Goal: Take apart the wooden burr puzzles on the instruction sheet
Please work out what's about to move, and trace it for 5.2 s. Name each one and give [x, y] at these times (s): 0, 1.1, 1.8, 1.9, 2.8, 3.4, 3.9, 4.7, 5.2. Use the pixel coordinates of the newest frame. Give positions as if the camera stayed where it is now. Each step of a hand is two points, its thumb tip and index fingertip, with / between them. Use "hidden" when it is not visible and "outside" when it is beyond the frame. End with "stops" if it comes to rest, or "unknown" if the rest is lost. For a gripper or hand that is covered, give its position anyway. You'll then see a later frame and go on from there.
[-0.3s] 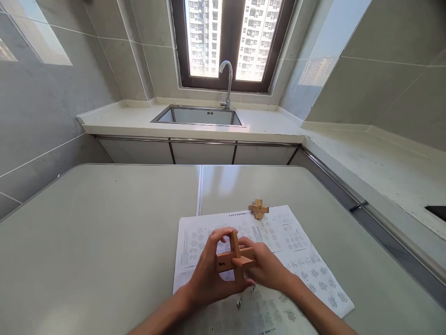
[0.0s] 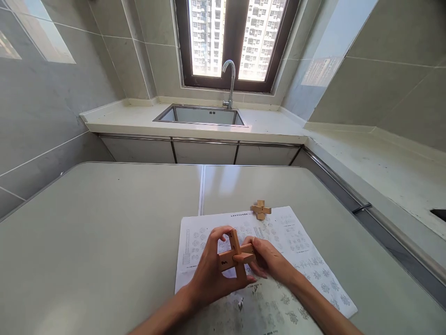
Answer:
brown wooden puzzle piece with notched slot: [243, 259] [234, 251] [239, 244] [239, 244] [249, 251] [215, 234] [203, 226] [196, 228] [196, 228]
brown wooden puzzle piece with notched slot: [233, 258] [232, 240] [236, 232] [236, 232] [244, 222] [248, 223] [242, 233] [241, 248] [241, 253]
brown wooden puzzle piece with closed slot: [238, 252] [241, 239] [246, 234] [246, 234] [248, 228] [252, 227] [246, 235] [245, 249] [253, 252]
left hand: [251, 280]/[232, 232] [251, 282]/[242, 232] [237, 249]/[235, 242] [237, 248]/[236, 241] [239, 251]/[238, 256] [209, 219]/[213, 227] [206, 223]/[200, 221] [224, 237]/[223, 238] [237, 251]/[237, 262]
right hand: [249, 238]/[245, 259] [248, 239]/[249, 267] [249, 238]/[254, 261] [249, 238]/[252, 261] [254, 227]/[265, 257] [257, 225]/[250, 234] [253, 230]/[247, 248] [256, 236]/[257, 257] [253, 239]/[240, 234]

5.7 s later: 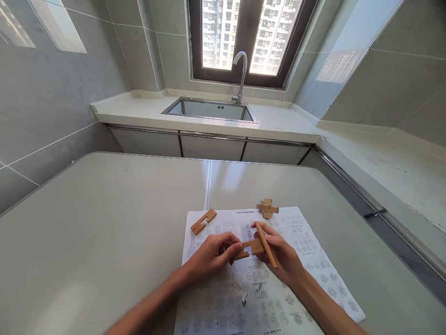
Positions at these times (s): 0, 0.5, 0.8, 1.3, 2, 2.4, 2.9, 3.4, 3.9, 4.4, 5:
brown wooden puzzle piece with notched slot: [248, 248] [249, 249] [254, 252] [249, 256] [250, 257] [249, 253] [247, 249] [246, 240] [237, 237] [235, 241] [230, 230]
brown wooden puzzle piece with closed slot: [266, 245] [267, 245] [272, 244] [268, 251] [270, 253] [268, 253] [266, 249] [276, 238] [253, 240] [251, 246] [240, 246]
left hand: [243, 245]/[242, 258] [242, 244]/[239, 258] [240, 240]/[242, 251] [247, 256]/[242, 264] [247, 257]/[243, 266] [243, 249]/[239, 260] [242, 246]/[237, 258] [238, 238]/[234, 248] [233, 240]/[226, 250] [232, 241]/[226, 251] [246, 267]/[251, 242]
right hand: [264, 234]/[253, 229] [266, 236]/[257, 226] [270, 234]/[260, 226] [264, 242]/[255, 234] [267, 244]/[255, 235] [267, 242]/[254, 231] [266, 240]/[255, 227] [271, 227]/[264, 223] [250, 232]/[252, 224] [247, 236]/[247, 229] [247, 241]/[242, 232]

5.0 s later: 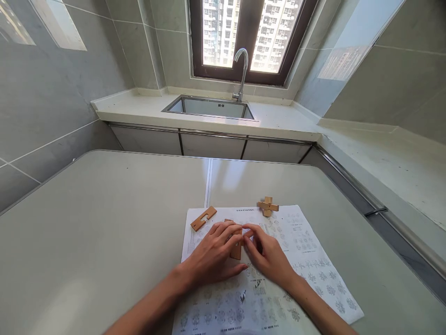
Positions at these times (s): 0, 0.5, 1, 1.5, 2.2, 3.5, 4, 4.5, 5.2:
brown wooden puzzle piece with notched slot: [229, 228] [209, 221] [205, 222] stops
brown wooden puzzle piece with closed slot: [239, 244] [227, 226] [219, 223] stops
pale notched wooden puzzle block: [268, 206] [268, 206] [268, 206] [268, 206] [268, 206] [268, 206] [268, 206] [267, 205] [259, 213]
left hand: [245, 264]/[250, 240] [222, 234]/[232, 231] [229, 241]/[239, 243] [236, 251]/[240, 258] stops
right hand: [246, 238]/[241, 229] [246, 241]/[240, 231] [245, 241]/[239, 234] [246, 241]/[239, 240] [246, 242]/[240, 244] [247, 239]/[241, 236] [260, 224]/[269, 206] [261, 220]/[266, 202] [275, 216]/[267, 213]

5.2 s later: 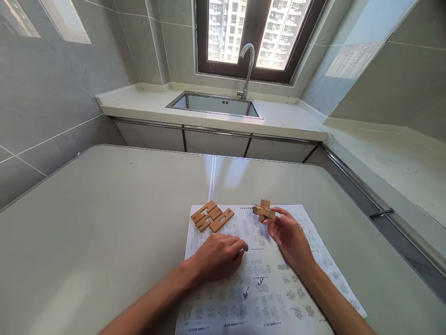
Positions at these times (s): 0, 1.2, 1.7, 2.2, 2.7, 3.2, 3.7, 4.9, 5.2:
pale notched wooden puzzle block: [263, 210] [247, 252] [250, 257] [250, 256] [245, 247] [246, 249] [249, 258] [249, 255] [249, 253]
pale notched wooden puzzle block with round mark: hidden [242, 242] [245, 243] [244, 241] [240, 232] [242, 235] [247, 242] [258, 254] [258, 254]
pale wooden puzzle block with wide notch: hidden [256, 245] [256, 248] [255, 246] [252, 244] [256, 244] [269, 263] [251, 228] [249, 226]
left hand: [237, 250]/[243, 254] [252, 272]/[250, 237] [251, 275]/[246, 242] [248, 269]/[244, 243] [247, 264]/[241, 234] [247, 265]/[245, 238] [245, 275]/[247, 247] [248, 266]/[247, 245] [250, 268]/[249, 243]
right hand: [279, 214]/[270, 211] [251, 256]/[247, 257] [249, 254]/[247, 249] [248, 247]/[246, 244] [245, 257]/[242, 239] [249, 246]/[244, 247] [261, 243]/[264, 258] [256, 230]/[260, 244] [255, 230]/[254, 240]

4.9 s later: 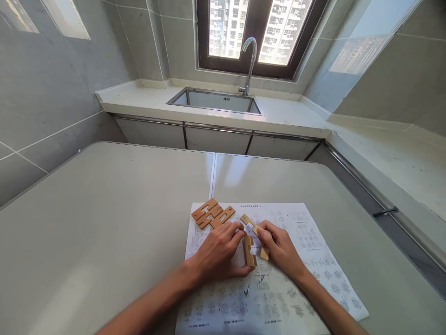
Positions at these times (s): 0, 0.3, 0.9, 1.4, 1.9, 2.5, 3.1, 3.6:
brown wooden puzzle piece with notched slot: [210, 216] [210, 216] [210, 216] [210, 216] [207, 212] [204, 209] stops
brown wooden puzzle piece with closed slot: [222, 218] [222, 218] [222, 218] [222, 218] [220, 210] [218, 204] stops
pale notched wooden puzzle block: [249, 252] [249, 251] [242, 241] hidden hidden hidden [218, 217] [218, 217]
pale notched wooden puzzle block with round mark: [261, 252] [261, 252] [252, 241] [242, 229] [231, 222] [230, 216] stops
pale wooden puzzle block with wide notch: [252, 226] [250, 224] [249, 221] [253, 221] [243, 236] [236, 227] [231, 224] [231, 224]
left hand: [249, 264]/[248, 243] [250, 265]/[249, 241] [252, 261]/[253, 230] [236, 238]/[245, 228] [226, 226]/[235, 214] [235, 227]/[235, 230] [232, 257]/[231, 272] [232, 257]/[231, 268]
right hand: [257, 228]/[261, 241] [255, 228]/[255, 237] [258, 225]/[248, 226] [261, 222]/[258, 231] [251, 239]/[251, 243] [249, 236]/[245, 226] [251, 235]/[246, 234] [251, 235]/[248, 240]

